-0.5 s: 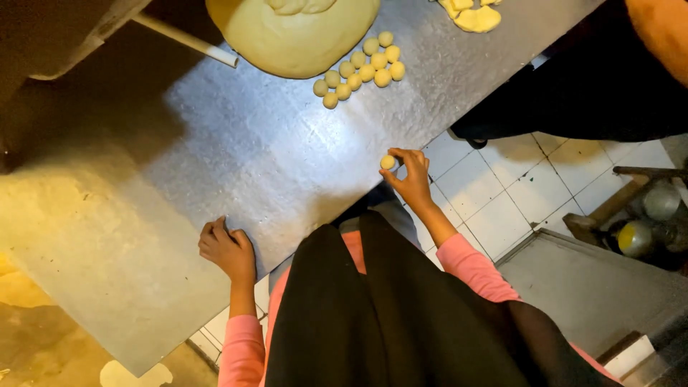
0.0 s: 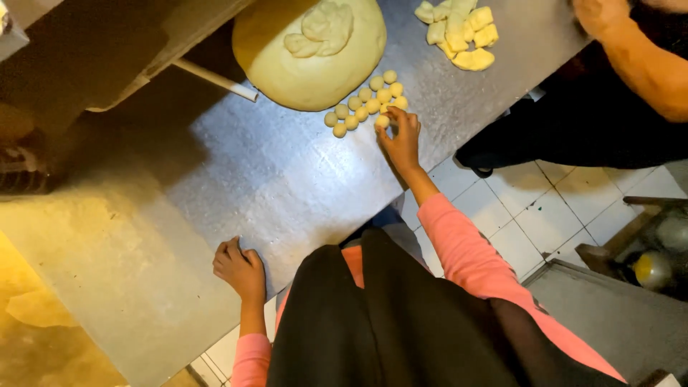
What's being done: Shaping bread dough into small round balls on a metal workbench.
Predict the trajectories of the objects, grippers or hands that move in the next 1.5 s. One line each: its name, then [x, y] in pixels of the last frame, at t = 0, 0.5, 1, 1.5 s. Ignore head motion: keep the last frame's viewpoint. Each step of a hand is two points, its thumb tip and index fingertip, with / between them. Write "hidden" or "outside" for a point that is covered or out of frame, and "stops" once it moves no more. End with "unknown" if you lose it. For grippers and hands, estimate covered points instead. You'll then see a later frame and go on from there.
small cut piece of dough: [480, 58] [480, 58] [479, 67] [507, 104]
right hand: [379, 127]/[391, 106] [384, 129]/[400, 106] [482, 79]/[482, 60] [498, 112]/[507, 106]

